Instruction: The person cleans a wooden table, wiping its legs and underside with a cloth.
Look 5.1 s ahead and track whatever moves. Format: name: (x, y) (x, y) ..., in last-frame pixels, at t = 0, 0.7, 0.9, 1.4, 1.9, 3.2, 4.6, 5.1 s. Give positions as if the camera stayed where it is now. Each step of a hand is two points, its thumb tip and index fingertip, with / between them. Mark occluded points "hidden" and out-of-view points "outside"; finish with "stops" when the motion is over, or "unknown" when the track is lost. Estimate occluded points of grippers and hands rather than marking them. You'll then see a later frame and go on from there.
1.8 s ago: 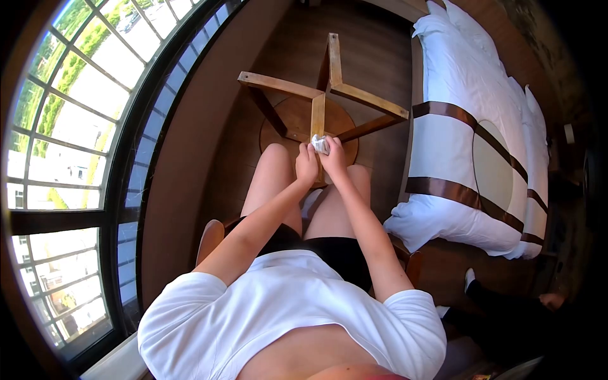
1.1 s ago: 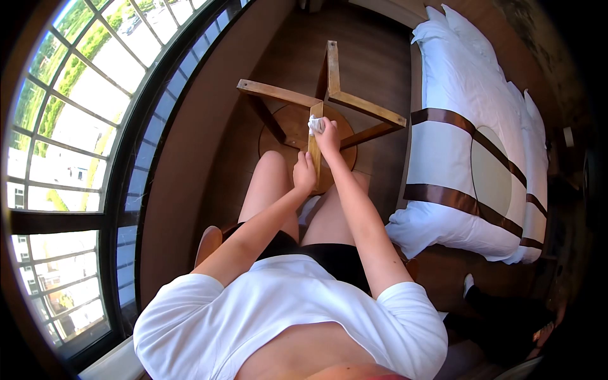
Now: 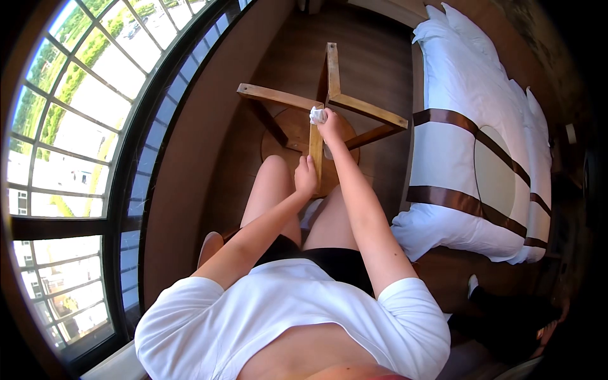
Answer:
white cleaning cloth: (318, 116) (319, 142) (318, 128) (317, 115) (317, 127) (318, 119) (316, 125) (317, 115)
right hand: (312, 119)/(321, 114) (313, 145)/(323, 140) (312, 132)/(324, 127) (311, 118)/(322, 113) (314, 131)/(322, 125) (317, 125)/(324, 119) (317, 130)/(322, 125) (317, 119)/(322, 114)

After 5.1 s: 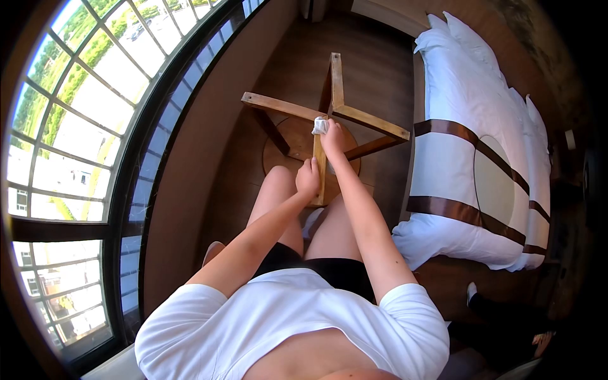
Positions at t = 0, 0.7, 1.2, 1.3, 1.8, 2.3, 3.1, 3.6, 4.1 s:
white cleaning cloth: (320, 126) (319, 143) (319, 131) (320, 127) (321, 127) (321, 132) (317, 153) (317, 159) (318, 161)
left hand: (313, 157)/(313, 164) (312, 158)/(313, 167) (313, 157)/(313, 166) (313, 157)/(313, 164) (313, 159)/(313, 166) (312, 158)/(313, 165) (318, 161)/(315, 152) (317, 161)/(316, 151) (312, 164)/(307, 155)
right hand: (321, 130)/(325, 125) (320, 148)/(326, 142) (320, 135)/(326, 127) (320, 131)/(326, 124) (319, 131)/(327, 126) (319, 136)/(328, 130) (319, 160)/(323, 151) (317, 167)/(323, 158) (316, 166)/(322, 161)

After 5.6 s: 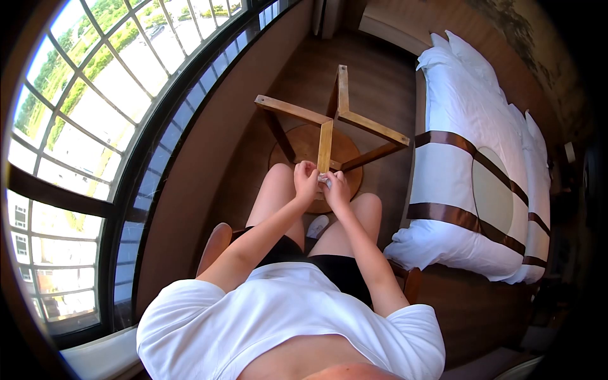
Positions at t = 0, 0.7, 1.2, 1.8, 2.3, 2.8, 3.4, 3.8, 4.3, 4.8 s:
white cleaning cloth: (323, 179) (322, 171) (330, 142) (321, 122) (323, 113) (329, 117) (323, 114) (298, 105) (322, 116) (285, 106)
left hand: (316, 172)/(313, 169) (316, 168)/(314, 168) (306, 152)/(308, 148) (306, 126)/(309, 120) (324, 121)/(315, 110) (329, 128)/(329, 119) (321, 121)/(320, 112) (296, 110)/(294, 103) (320, 128)/(321, 117) (276, 116)/(282, 105)
right hand: (320, 183)/(326, 178) (320, 174)/(326, 169) (329, 138)/(331, 142) (327, 121)/(325, 117) (329, 121)/(332, 117) (327, 136)/(339, 125) (325, 137)/(332, 126) (326, 137)/(331, 128) stops

